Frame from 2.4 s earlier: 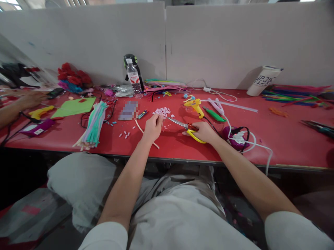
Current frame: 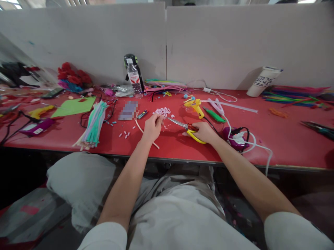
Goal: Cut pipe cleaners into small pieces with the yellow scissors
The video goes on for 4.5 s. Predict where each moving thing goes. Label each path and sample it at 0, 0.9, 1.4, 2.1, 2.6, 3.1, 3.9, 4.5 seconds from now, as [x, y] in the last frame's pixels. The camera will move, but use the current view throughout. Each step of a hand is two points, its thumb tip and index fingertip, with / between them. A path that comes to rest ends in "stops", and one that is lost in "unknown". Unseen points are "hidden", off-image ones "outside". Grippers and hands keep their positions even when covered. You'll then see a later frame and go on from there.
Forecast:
small pink pipe cleaner piece: hidden hidden hidden [154, 114] [161, 116] stops
left hand: [163, 116]/[163, 121] [133, 117]/[133, 119] [153, 113]/[154, 112] [151, 115]/[152, 115] [162, 118]/[161, 116] [161, 117]/[162, 122] [161, 116]/[161, 125] [162, 117]/[161, 125]

